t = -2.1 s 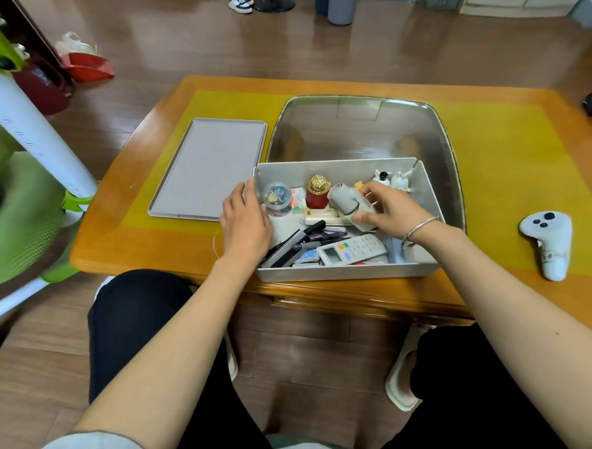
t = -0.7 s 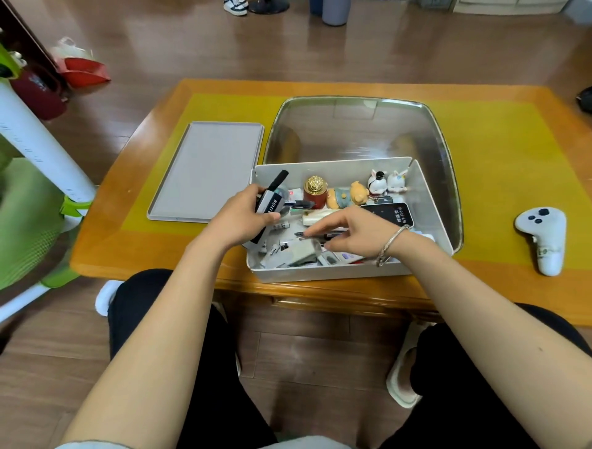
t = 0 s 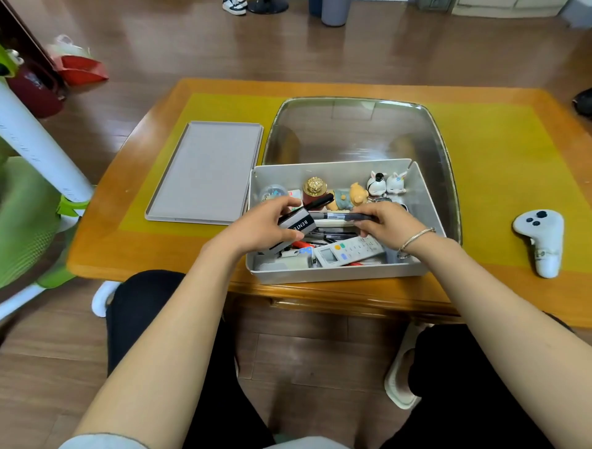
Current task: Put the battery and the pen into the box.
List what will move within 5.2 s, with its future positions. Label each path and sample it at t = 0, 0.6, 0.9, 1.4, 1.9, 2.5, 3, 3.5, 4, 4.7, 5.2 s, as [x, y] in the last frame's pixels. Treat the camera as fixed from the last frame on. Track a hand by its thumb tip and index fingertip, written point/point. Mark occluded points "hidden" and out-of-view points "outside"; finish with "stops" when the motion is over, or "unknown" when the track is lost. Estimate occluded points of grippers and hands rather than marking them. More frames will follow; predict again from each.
white remote with coloured buttons: [349, 251] [349, 251] [344, 250] [348, 237] [380, 202] [390, 201] [394, 200] [393, 207] [379, 208] [370, 211] [369, 212]
cream remote control: [331, 220] [331, 220] [331, 220] [331, 220] [331, 220] [331, 220] [342, 218] [360, 252] [356, 247] stops
small grey plastic gadget: [292, 263] [292, 263] [292, 263] [292, 263] hidden hidden hidden hidden [300, 261] [296, 260] [294, 245]
black marker and labelled packet bunch: [299, 218] [290, 206] [302, 216] [300, 221] [332, 243] hidden hidden hidden hidden hidden hidden
grey and black pen bunch: [340, 217] [341, 230] stops
left hand: [304, 235]/[304, 201] [293, 224]/[286, 206] [301, 233]/[294, 216] [297, 239]/[295, 218] [321, 242]/[325, 239] [324, 223]/[322, 207] [324, 230]/[324, 207] [350, 256]/[349, 228] [292, 265]/[300, 244] [271, 268]/[289, 247] [278, 261]/[290, 225]
right hand: [355, 221]/[346, 220] [379, 217]/[355, 214] [354, 249]/[342, 233] [352, 256]/[347, 228] [373, 225]/[379, 201] [378, 221]/[387, 201] [379, 220]/[392, 202] [383, 215]/[394, 197] [372, 224]/[380, 202] [368, 227]/[372, 204] [363, 233]/[368, 203]

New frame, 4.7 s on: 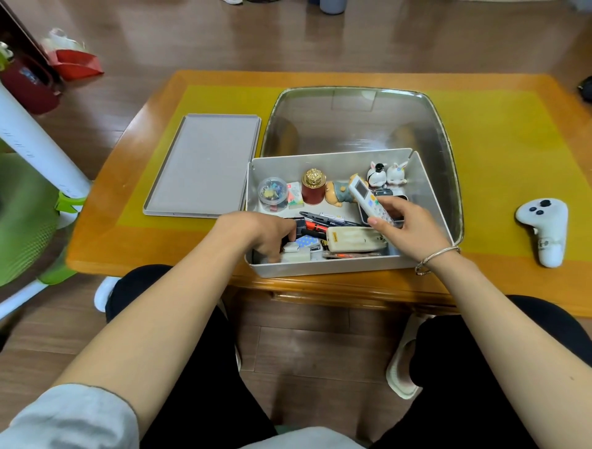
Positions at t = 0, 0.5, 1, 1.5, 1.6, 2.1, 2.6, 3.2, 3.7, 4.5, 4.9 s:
white remote with coloured buttons: [370, 202] [368, 203] [350, 233] [375, 197] [373, 205] [405, 164] [424, 167] [334, 189] [233, 182] [245, 181] [245, 182]
cream remote control: [356, 239] [356, 239] [352, 247] [374, 212] [375, 212] [380, 212] stops
small grey plastic gadget: [296, 254] [293, 238] [282, 200] [289, 200] [291, 199] [339, 200] [399, 185] [384, 187] [366, 188] stops
black rectangular case: hidden hidden [281, 230] [281, 230] [281, 230] [281, 230] [281, 230] [278, 231] [275, 231] [406, 191] [398, 196]
left hand: [271, 261]/[289, 240] [277, 254]/[290, 218] [275, 225]/[277, 194] [280, 224]/[281, 194] [284, 224]/[284, 194] [325, 217]/[326, 193] [374, 195]/[379, 178] [302, 169]/[309, 170] [192, 173]/[199, 172] [205, 173]/[212, 172] [205, 174]/[212, 172]
right hand: [368, 218]/[373, 196] [363, 225]/[369, 195] [359, 254]/[346, 229] [381, 216]/[380, 194] [387, 219]/[384, 194] [397, 187]/[422, 172] [410, 186]/[438, 182] [334, 220]/[347, 185] [283, 242]/[285, 221] [395, 200]/[423, 162] [312, 255]/[312, 236]

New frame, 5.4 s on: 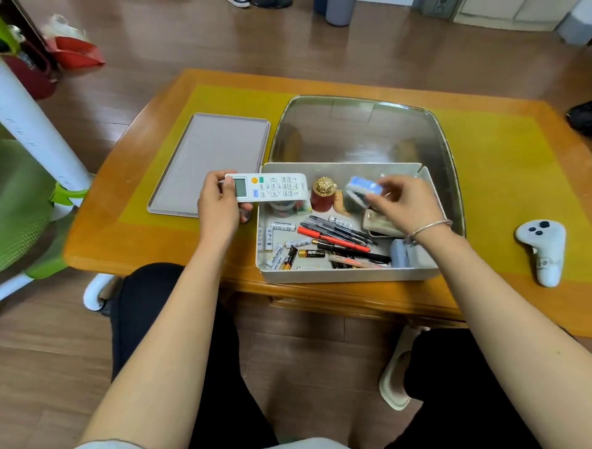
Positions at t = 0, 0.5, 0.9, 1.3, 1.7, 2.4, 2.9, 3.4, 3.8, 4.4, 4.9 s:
white remote with coloured buttons: [265, 187] [288, 189] [336, 205] [426, 190] [405, 217] [366, 249] [369, 166] [380, 181] stops
small blue and white stapler: [364, 188] [409, 175] [419, 175] [419, 175] [419, 175] [419, 175] [419, 175] [419, 175] [419, 175] [419, 175] hidden
red and black marker bunch: [335, 243] [335, 243] [335, 243] [335, 243] [335, 243] [335, 243] [335, 243] [335, 243] [336, 236] [353, 198] [429, 189]
grey storage box: [350, 222] [350, 222] [350, 222] [350, 222] [349, 223] [361, 220] stops
left hand: [225, 176]/[233, 174] [251, 173]/[257, 173] [314, 182]/[321, 179] [264, 206]/[236, 174] [277, 210]/[263, 182] [284, 216]/[271, 188] stops
right hand: [365, 196]/[370, 189] [426, 178]/[421, 151] [335, 224]/[333, 184] [413, 203]/[439, 185] [390, 202]/[422, 168] [363, 255]/[362, 242] [379, 176]/[371, 161] [354, 228]/[355, 219] [352, 246]/[358, 227] [361, 210]/[367, 211] [433, 206]/[443, 208]

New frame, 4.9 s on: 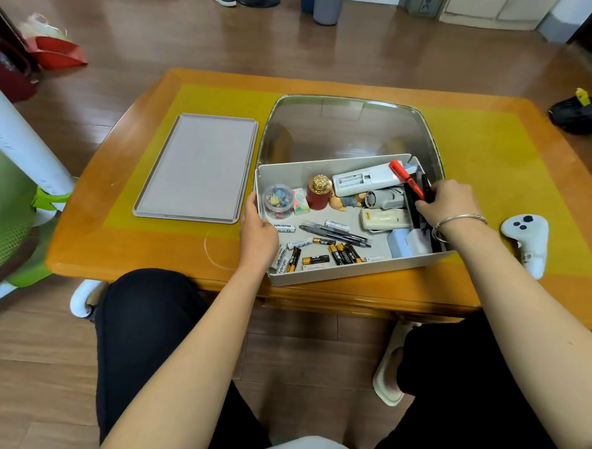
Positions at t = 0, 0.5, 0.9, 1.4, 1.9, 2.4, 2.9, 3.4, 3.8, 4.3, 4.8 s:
red and black marker bunch: [414, 186] [412, 185] [404, 184] [401, 191] stops
grey and black pen bunch: [335, 234] [335, 234] [335, 234] [321, 228] [332, 203] [420, 166] [413, 177] [381, 211] stops
left hand: [273, 219]/[259, 189] [270, 221]/[259, 191] [271, 220]/[258, 192] [269, 221]/[257, 191] [271, 220]/[259, 191] [271, 220]/[259, 191] [271, 221]/[260, 191] [257, 184]/[251, 174] [269, 183]/[263, 172] [270, 187]/[264, 175] [269, 188]/[265, 176]
right hand: [421, 203]/[431, 205] [411, 195]/[431, 183] [400, 202]/[424, 174] [343, 235]/[334, 228] [335, 216]/[346, 218] [415, 175]/[427, 176] [413, 164]/[421, 156] [292, 270]/[285, 239] [289, 273]/[276, 263] [286, 260]/[286, 249] [316, 235]/[310, 230]

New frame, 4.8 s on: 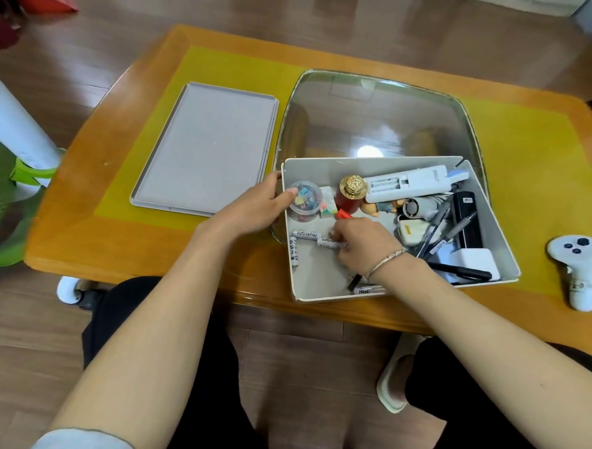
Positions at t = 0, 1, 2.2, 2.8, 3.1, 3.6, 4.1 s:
white battery: [294, 251] [296, 247] [308, 266] [303, 264] [318, 253] [306, 280] [305, 282]
right hand: [345, 244]/[337, 237] [291, 258]/[288, 237] [337, 255]/[336, 245] [301, 267]/[300, 254] [310, 260]/[310, 248] [309, 278]/[305, 260] [295, 274]/[296, 259]

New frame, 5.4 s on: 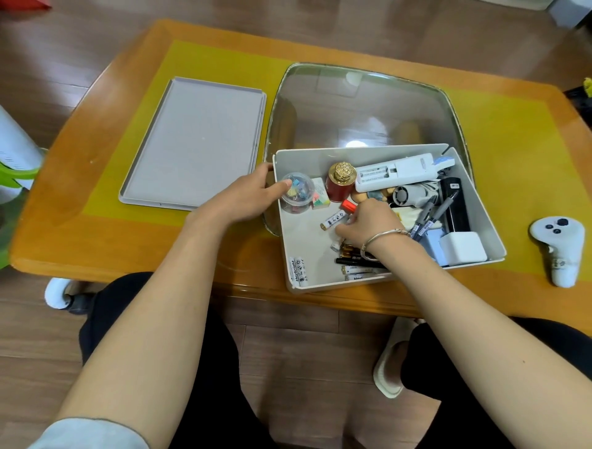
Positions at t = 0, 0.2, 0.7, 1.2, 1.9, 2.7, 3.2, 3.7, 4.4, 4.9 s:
white battery: hidden [335, 242] [316, 266] [309, 270] stops
black and gold battery: hidden hidden hidden hidden [350, 252] [292, 238] [289, 243] stops
white battery: hidden hidden hidden hidden hidden hidden hidden [341, 250] [344, 235] [316, 225]
left hand: [290, 178]/[279, 162] [291, 178]/[280, 162] [291, 177]/[278, 165] [298, 199]/[280, 179] [297, 208]/[282, 189] [294, 199]/[286, 172] stops
right hand: [337, 225]/[355, 224] [328, 231]/[341, 222] [308, 255]/[327, 269] [307, 267]/[300, 255] [358, 249]/[349, 247] [291, 237]/[290, 222] [295, 240]/[283, 220] [354, 266]/[349, 264] [344, 232]/[349, 229] [310, 224]/[309, 215]

